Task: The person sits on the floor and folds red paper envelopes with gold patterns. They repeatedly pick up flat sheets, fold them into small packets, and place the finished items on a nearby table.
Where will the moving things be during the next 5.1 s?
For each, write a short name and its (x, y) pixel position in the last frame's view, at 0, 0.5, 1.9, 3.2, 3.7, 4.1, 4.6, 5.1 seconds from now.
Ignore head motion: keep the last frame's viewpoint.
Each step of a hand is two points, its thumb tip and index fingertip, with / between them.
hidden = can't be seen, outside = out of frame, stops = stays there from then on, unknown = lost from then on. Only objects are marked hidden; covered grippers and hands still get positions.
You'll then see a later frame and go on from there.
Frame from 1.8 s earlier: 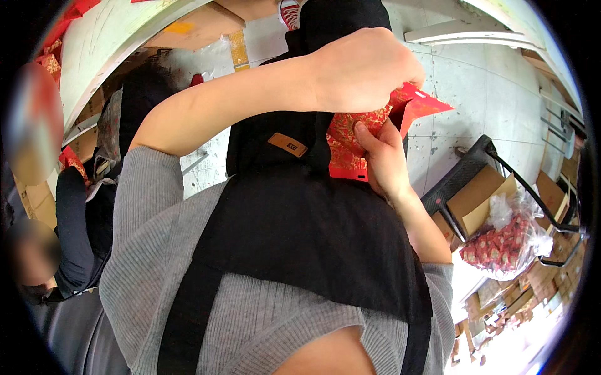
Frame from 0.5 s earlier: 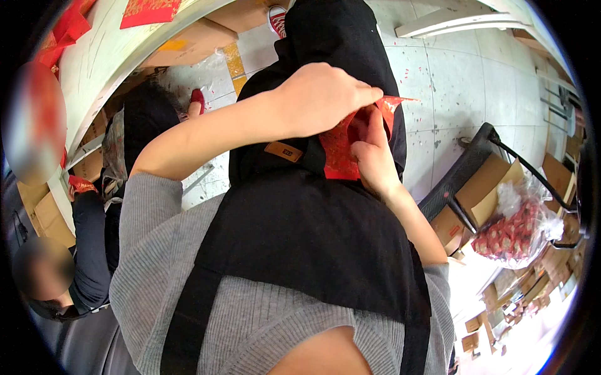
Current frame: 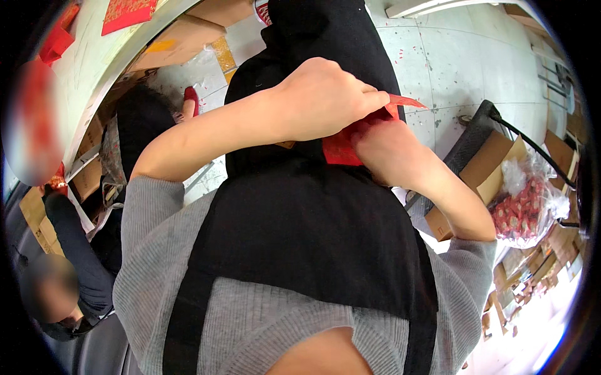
red paper envelope with gold pattern: (359, 129) (374, 133) (352, 86) hidden hidden hidden hidden hidden
red paper envelope with gold pattern: (131, 11) (131, 11) (131, 11) outside hidden outside (339, 54) (355, 57)
stack of flat red and gold envelopes: (130, 13) (130, 13) (130, 13) outside outside outside stops
left hand: (352, 109)/(378, 99) (348, 168)/(376, 95) (388, 113)/(397, 96) (164, 19)/outside outside outside (321, 68)/(335, 52) (337, 76)/(352, 61)
right hand: (373, 159)/(374, 157) (388, 176)/(377, 148) (362, 127)/(388, 79) unknown

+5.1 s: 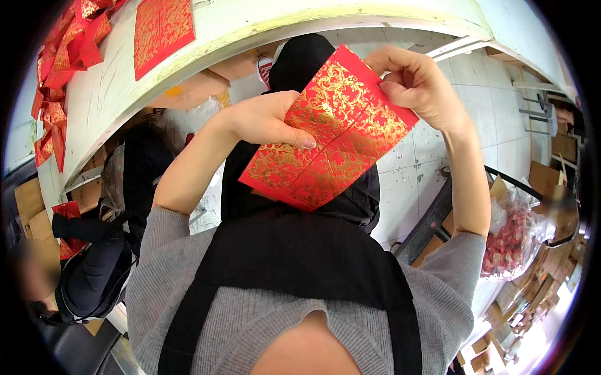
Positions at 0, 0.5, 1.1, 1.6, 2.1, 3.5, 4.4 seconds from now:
red paper envelope with gold pattern: (329, 129) (309, 54) (300, 53) (313, 94) (326, 101) (334, 161) (342, 155)
left hand: (315, 144)/(329, 130) (285, 43)/(285, 25) (304, 68)/(297, 51) (325, 92)/(338, 87) (320, 175)/(317, 146) (335, 200)/(319, 189) (327, 163)/(309, 105)
right hand: (384, 86)/(372, 76) (386, 102)/(389, 83) (359, 99)/(356, 87) (337, 98)/(349, 55) (363, 111)/(358, 73) (364, 174)/(380, 134) (369, 170)/(349, 141)

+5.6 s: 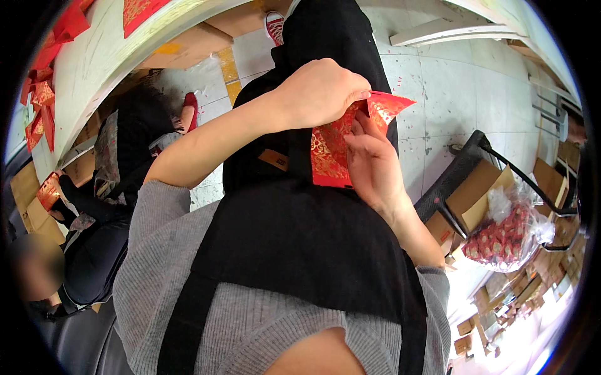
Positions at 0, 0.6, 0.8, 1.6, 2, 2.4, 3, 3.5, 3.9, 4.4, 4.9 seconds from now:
red paper envelope with gold pattern: (349, 136) (344, 140) (344, 141) (342, 143) (343, 141) (349, 157) (357, 168) (362, 145) (362, 142) (365, 140) (361, 147)
left hand: (362, 94)/(366, 89) (366, 95)/(378, 93) (373, 97)/(384, 97) (374, 98)/(382, 96) (375, 95)/(382, 92) (370, 128)/(381, 120) (367, 138)/(385, 123) (395, 177)/(397, 154) (389, 174)/(392, 164) (379, 173)/(386, 165) (375, 190)/(373, 177)
right hand: (348, 142)/(344, 103) (349, 154)/(335, 104) (342, 141)/(333, 107) (331, 148)/(326, 126) (329, 148)/(324, 138) (376, 172)/(374, 162) (388, 142)/(386, 121) (396, 136)/(392, 129) (402, 120)/(391, 118) (406, 111)/(396, 106) (396, 143)/(389, 130)

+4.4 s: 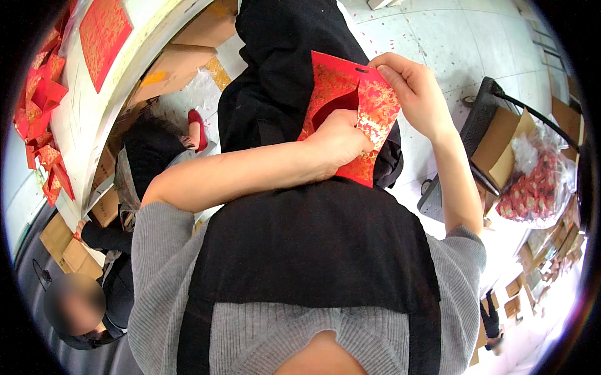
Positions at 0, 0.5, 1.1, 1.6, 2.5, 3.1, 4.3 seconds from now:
red paper envelope with gold pattern: (349, 114) (345, 123) (348, 122) (330, 101) (321, 104) (328, 114) (331, 129)
left hand: (376, 145)/(382, 135) (374, 164)/(371, 151) (381, 176)/(375, 160) (336, 161)/(338, 125) (331, 158)/(324, 132) (343, 166)/(353, 141) (317, 93)/(325, 67)
right hand: (381, 70)/(371, 69) (380, 108)/(368, 97) (380, 108)/(368, 100) (375, 67)/(362, 55) (346, 57)/(330, 48) (354, 86)/(341, 82) (356, 113)/(354, 87)

